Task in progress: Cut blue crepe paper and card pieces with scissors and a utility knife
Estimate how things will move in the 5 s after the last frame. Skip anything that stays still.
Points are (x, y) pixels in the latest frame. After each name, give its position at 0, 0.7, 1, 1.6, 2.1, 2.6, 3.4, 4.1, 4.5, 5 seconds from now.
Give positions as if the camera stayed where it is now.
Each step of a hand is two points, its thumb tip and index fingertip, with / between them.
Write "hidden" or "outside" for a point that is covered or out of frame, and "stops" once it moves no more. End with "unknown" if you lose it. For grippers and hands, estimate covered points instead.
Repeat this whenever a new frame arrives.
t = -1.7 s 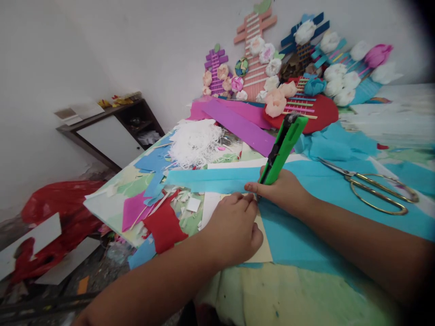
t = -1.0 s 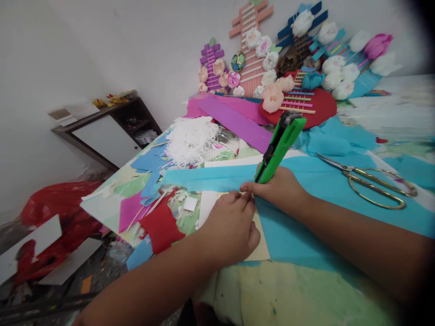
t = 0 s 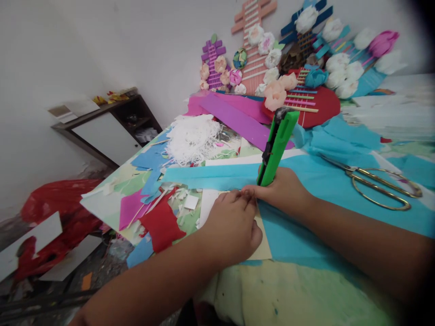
green utility knife: (277, 149) (305, 137) (321, 157) (306, 158) (318, 152) (308, 148) (305, 158) (296, 149) (301, 148) (305, 145)
right hand: (242, 187)/(263, 189) (262, 173)/(264, 178) (263, 179)/(265, 187) (257, 182)/(265, 192) (256, 182)/(266, 186) (254, 187)/(270, 189) (252, 190)/(266, 190) (255, 180)/(267, 189) (258, 176)/(269, 187) (258, 174)/(269, 184)

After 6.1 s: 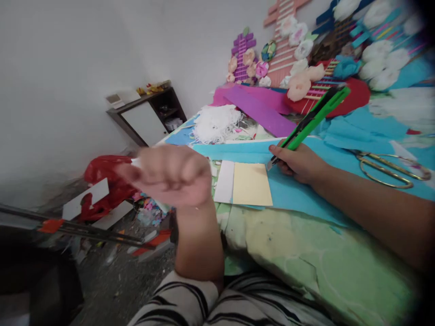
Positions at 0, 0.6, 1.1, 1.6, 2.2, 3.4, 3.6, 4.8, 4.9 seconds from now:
green utility knife: (311, 120) (305, 126) (303, 134) (306, 129) (303, 130) (299, 129) (295, 133) (298, 130) (294, 133)
right hand: (268, 148)/(278, 156) (264, 153)/(275, 162) (261, 160)/(276, 162) (263, 156)/(275, 162) (261, 159)/(275, 163) (262, 160)/(276, 167) (261, 163)/(275, 167) stops

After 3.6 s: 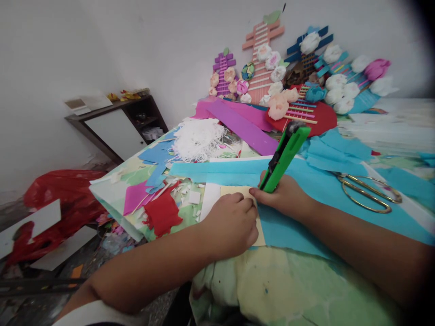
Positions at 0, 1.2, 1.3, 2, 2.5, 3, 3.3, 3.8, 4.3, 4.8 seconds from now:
green utility knife: (283, 158) (286, 155) (282, 158) (283, 156) (274, 160) (279, 157) (272, 163) (275, 161) (267, 165) (277, 157)
right hand: (250, 190)/(264, 193) (251, 190)/(264, 194) (250, 191)/(264, 195) (251, 190)/(266, 197) (249, 191)/(265, 199) (251, 190)/(266, 197) (249, 195)/(265, 200) (250, 194)/(264, 201) (248, 199)/(263, 205) (250, 189)/(263, 198)

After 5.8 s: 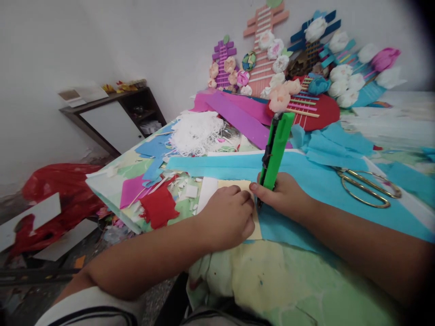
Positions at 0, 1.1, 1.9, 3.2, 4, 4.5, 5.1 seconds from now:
green utility knife: (276, 152) (266, 160) (269, 156) (268, 164) (322, 94) (299, 155) (295, 163)
left hand: (252, 218)/(250, 210) (249, 217)/(245, 215) (248, 218)/(245, 213) (249, 220)/(245, 215) (248, 221)/(252, 210) (257, 232)/(256, 198) (257, 232)/(255, 199)
right hand: (250, 188)/(261, 196) (245, 196)/(252, 195) (248, 195)/(259, 199) (247, 202)/(259, 205) (252, 176)/(270, 186) (266, 185)/(272, 194) (252, 202)/(265, 209)

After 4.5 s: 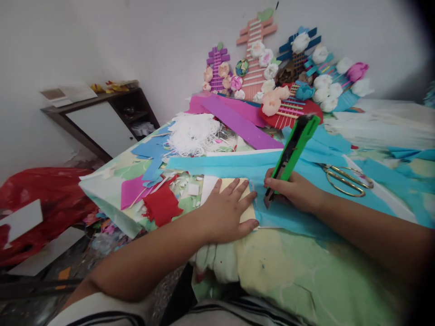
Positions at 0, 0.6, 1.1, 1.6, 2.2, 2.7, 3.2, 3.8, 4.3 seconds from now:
green utility knife: (292, 152) (289, 159) (287, 161) (288, 164) (287, 165) (284, 166) (291, 164) (286, 164) (323, 165)
right hand: (264, 180)/(269, 188) (252, 195)/(264, 201) (253, 199)/(265, 205) (254, 201)/(262, 206) (254, 203)/(259, 209) (253, 205)/(258, 209) (254, 203)/(260, 207) (254, 202)/(261, 206) (270, 171)/(261, 168)

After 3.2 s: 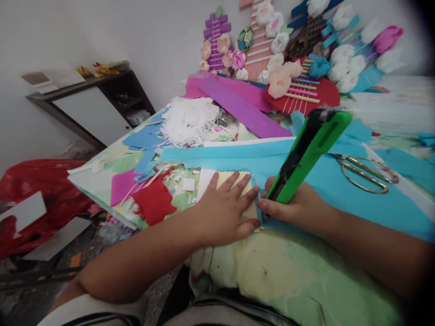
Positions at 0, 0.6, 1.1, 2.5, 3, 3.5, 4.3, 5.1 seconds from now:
green utility knife: (306, 157) (298, 157) (348, 158) (365, 164) (390, 165) outside (303, 170) (323, 166)
cream rectangular card: (238, 200) (238, 200) (229, 199) (270, 208) (274, 203) hidden (183, 179) (183, 179)
small blue crepe paper rectangle: hidden hidden hidden (234, 187) (234, 187) (234, 187) (237, 197) (237, 194)
left hand: (260, 223)/(259, 189) (259, 224)/(258, 189) (260, 238)/(257, 190) (271, 244)/(261, 209) (282, 234)/(273, 213) unknown
right hand: (258, 203)/(265, 207) (258, 202)/(265, 206) (278, 165)/(266, 161) (290, 165)/(277, 160) (310, 161)/(292, 156) (334, 144)/(315, 143) (279, 159)/(272, 146) (285, 153)/(280, 146)

